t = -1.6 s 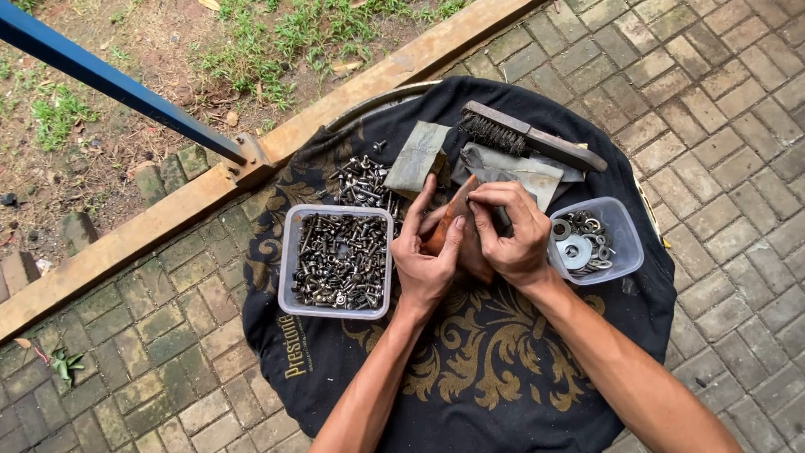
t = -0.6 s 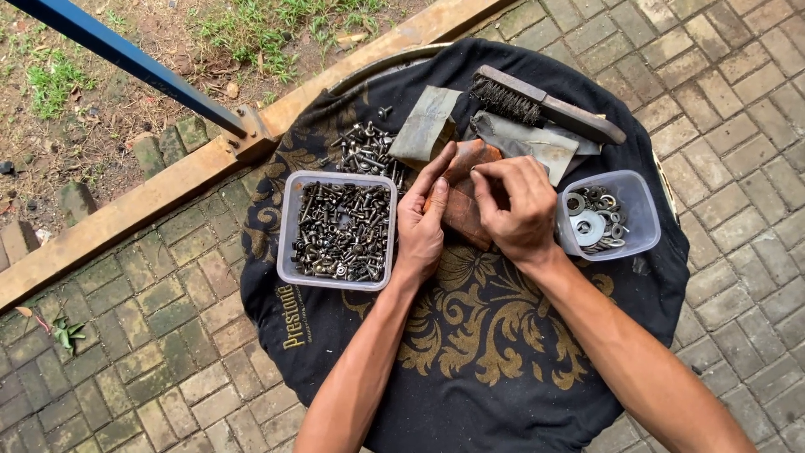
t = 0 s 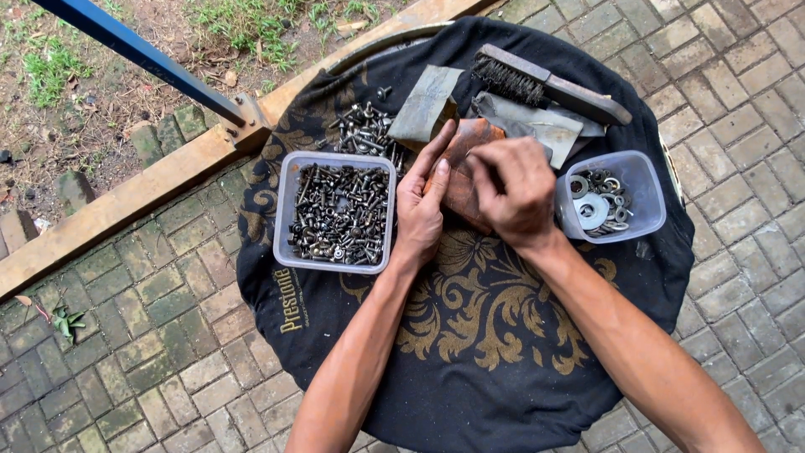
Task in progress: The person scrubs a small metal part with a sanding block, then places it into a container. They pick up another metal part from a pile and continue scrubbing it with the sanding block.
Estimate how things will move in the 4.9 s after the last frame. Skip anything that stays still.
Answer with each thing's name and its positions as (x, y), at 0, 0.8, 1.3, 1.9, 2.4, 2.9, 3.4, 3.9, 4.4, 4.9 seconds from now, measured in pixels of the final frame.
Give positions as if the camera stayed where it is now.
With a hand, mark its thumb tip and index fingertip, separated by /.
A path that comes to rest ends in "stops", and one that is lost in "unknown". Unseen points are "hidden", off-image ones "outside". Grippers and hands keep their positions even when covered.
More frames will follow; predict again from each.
small metal bolt: (469, 155) (461, 162) (473, 153) (464, 156) (460, 158) (462, 153) (462, 157) (455, 164) (470, 149) (464, 154)
left hand: (444, 158)/(445, 122) (442, 171)/(418, 122) (454, 169)/(429, 118) (457, 166)/(433, 116) (458, 161)/(429, 114) (459, 162)/(431, 116) (448, 165)/(432, 117) (440, 164)/(433, 122) (439, 164)/(436, 123) (449, 168)/(440, 123)
right hand: (474, 155)/(473, 153) (466, 162)/(462, 159) (474, 154)/(479, 155) (461, 158)/(472, 163) (463, 161)/(468, 159) (466, 155)/(466, 153) (469, 163)/(469, 164) (461, 169)/(464, 170) (475, 151)/(475, 150) (467, 155)/(468, 153)

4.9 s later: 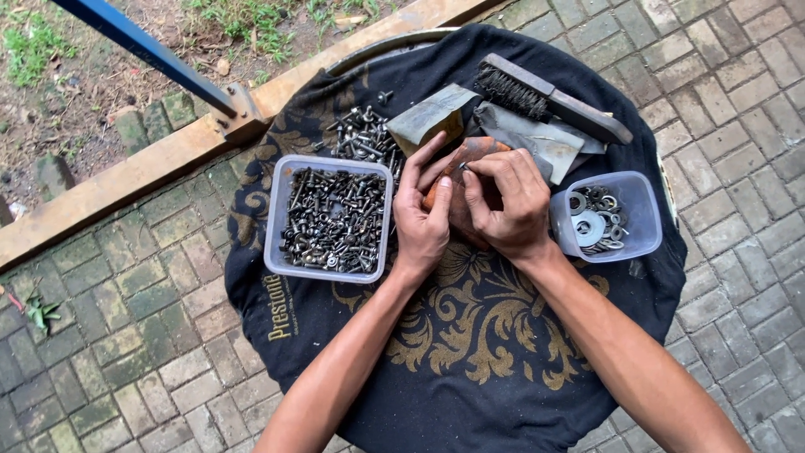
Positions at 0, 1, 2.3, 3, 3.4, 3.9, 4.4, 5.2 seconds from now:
left hand: (448, 179)/(441, 134) (446, 186)/(448, 146) (428, 180)/(450, 144) (420, 176)/(456, 148) (417, 177)/(459, 158) (427, 182)/(468, 158) stops
right hand: (467, 168)/(468, 165) (466, 171)/(472, 176) (447, 189)/(456, 186) (469, 169)/(471, 168) (469, 172)/(469, 168) (462, 182)/(465, 179) (472, 174)/(476, 175) (467, 181)/(466, 184)

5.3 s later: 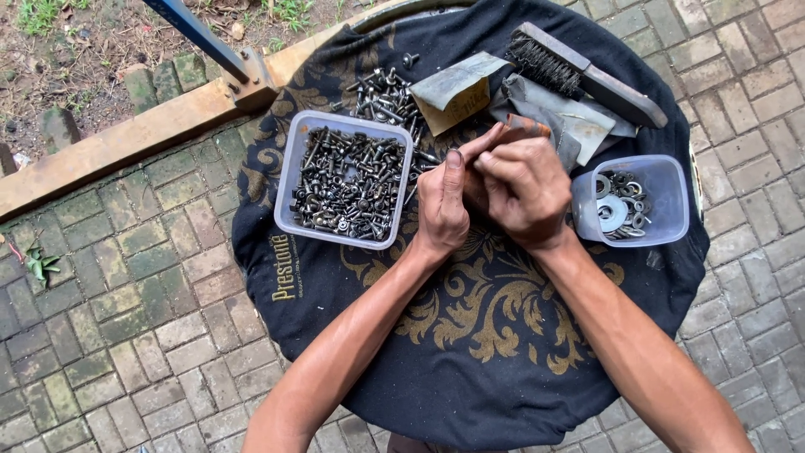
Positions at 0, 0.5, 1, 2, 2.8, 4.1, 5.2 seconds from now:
right hand: (481, 158)/(479, 162) (476, 160)/(476, 164) (481, 156)/(482, 161) (494, 140)/(499, 140) (491, 149)/(497, 157) (505, 139)/(508, 149) (503, 139)/(507, 151)

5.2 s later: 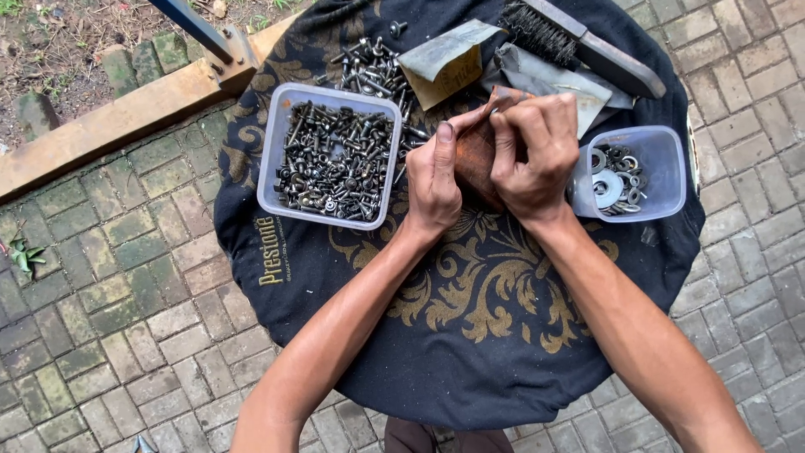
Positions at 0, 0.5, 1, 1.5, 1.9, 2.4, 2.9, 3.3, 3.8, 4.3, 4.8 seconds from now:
small metal bolt: (496, 111) hidden hidden hidden hidden hidden hidden (490, 116) (502, 109) (514, 102) (503, 103)
left hand: (441, 127)/(487, 108) (441, 126)/(488, 107) (435, 128)/(486, 114) (435, 126)/(485, 110) (436, 127)/(484, 111) (438, 128)/(486, 111) (433, 126)/(483, 109) (438, 126)/(483, 110) (441, 125)/(485, 104) (452, 132)/(486, 121) (470, 124)/(481, 107)
right hand: (498, 111)/(503, 124) (490, 117)/(494, 130) (466, 136)/(475, 145) (473, 128)/(483, 138) (479, 121)/(490, 131) (469, 130)/(480, 139) (467, 134)/(475, 143) (489, 115)/(497, 128) (475, 124)/(486, 136) (523, 105)/(522, 115) (510, 106)/(512, 101)

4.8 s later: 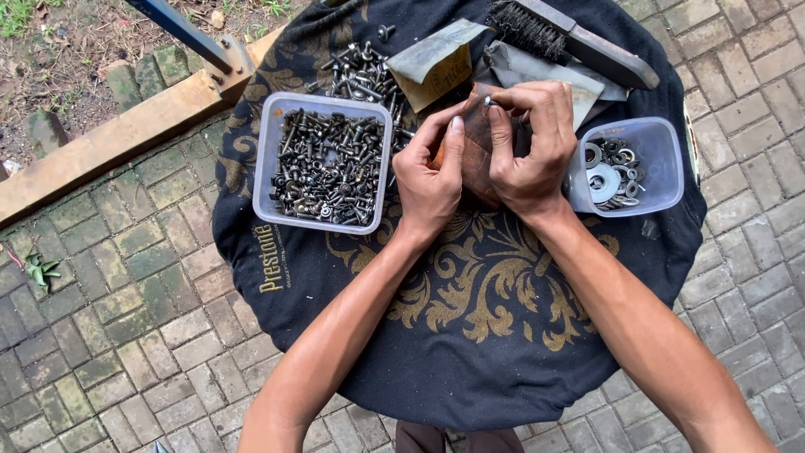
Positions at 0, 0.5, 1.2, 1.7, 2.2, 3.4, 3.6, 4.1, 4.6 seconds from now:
rusty orange-brown sandpaper: (477, 145) (477, 144) (467, 148) (463, 142) (470, 141) (474, 142) (470, 148) (480, 134) (494, 159)
small metal bolt: (489, 102) (494, 106) (474, 111) (469, 118) (472, 117) (480, 113) (479, 115) (486, 117) (507, 132)
left hand: (458, 125)/(468, 107) (452, 121)/(462, 101) (431, 124)/(467, 103) (432, 124)/(468, 102) (436, 124)/(472, 103) (437, 134)/(472, 111) (433, 137)/(470, 114) (467, 131)/(478, 118) (492, 157)/(498, 144)
right hand: (497, 104)/(499, 99) (504, 110)/(502, 108) (479, 113)/(481, 114) (473, 121)/(477, 121) (475, 120)/(481, 122) (484, 117)/(486, 122) (484, 118)/(486, 123) (489, 116)/(491, 121) (508, 136)/(513, 144)

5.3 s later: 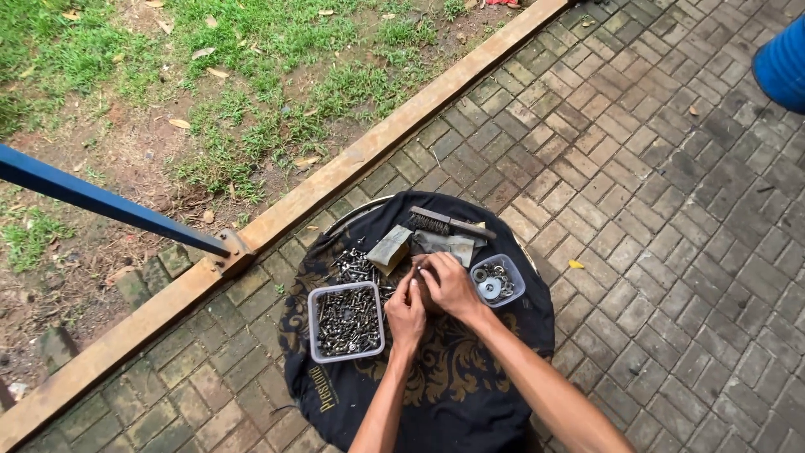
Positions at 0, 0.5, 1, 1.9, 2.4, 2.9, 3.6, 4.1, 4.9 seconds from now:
rusty orange-brown sandpaper: (424, 282) (441, 337) (414, 315) (413, 307) (421, 318) (422, 317) (415, 267) (403, 271) (403, 267)
small metal bolt: (418, 267) (436, 316) (415, 282) (417, 281) (427, 286) (417, 286) (428, 224) (397, 251) hidden
left hand: (413, 284)/(416, 271) (432, 323)/(435, 309) (410, 293)/(420, 287) (412, 294)/(418, 276) (422, 304)/(431, 291) (410, 302)/(420, 290) (381, 266)/(408, 266) (376, 269)/(411, 265) (366, 263)/(413, 265)
right hand: (422, 271)/(423, 270) (440, 320)/(442, 316) (418, 285)/(420, 281) (420, 287)/(422, 284) (428, 290)/(432, 285) (421, 291)/(424, 290) (431, 222)/(434, 228) (404, 252)/(407, 255) (407, 279)/(402, 285)

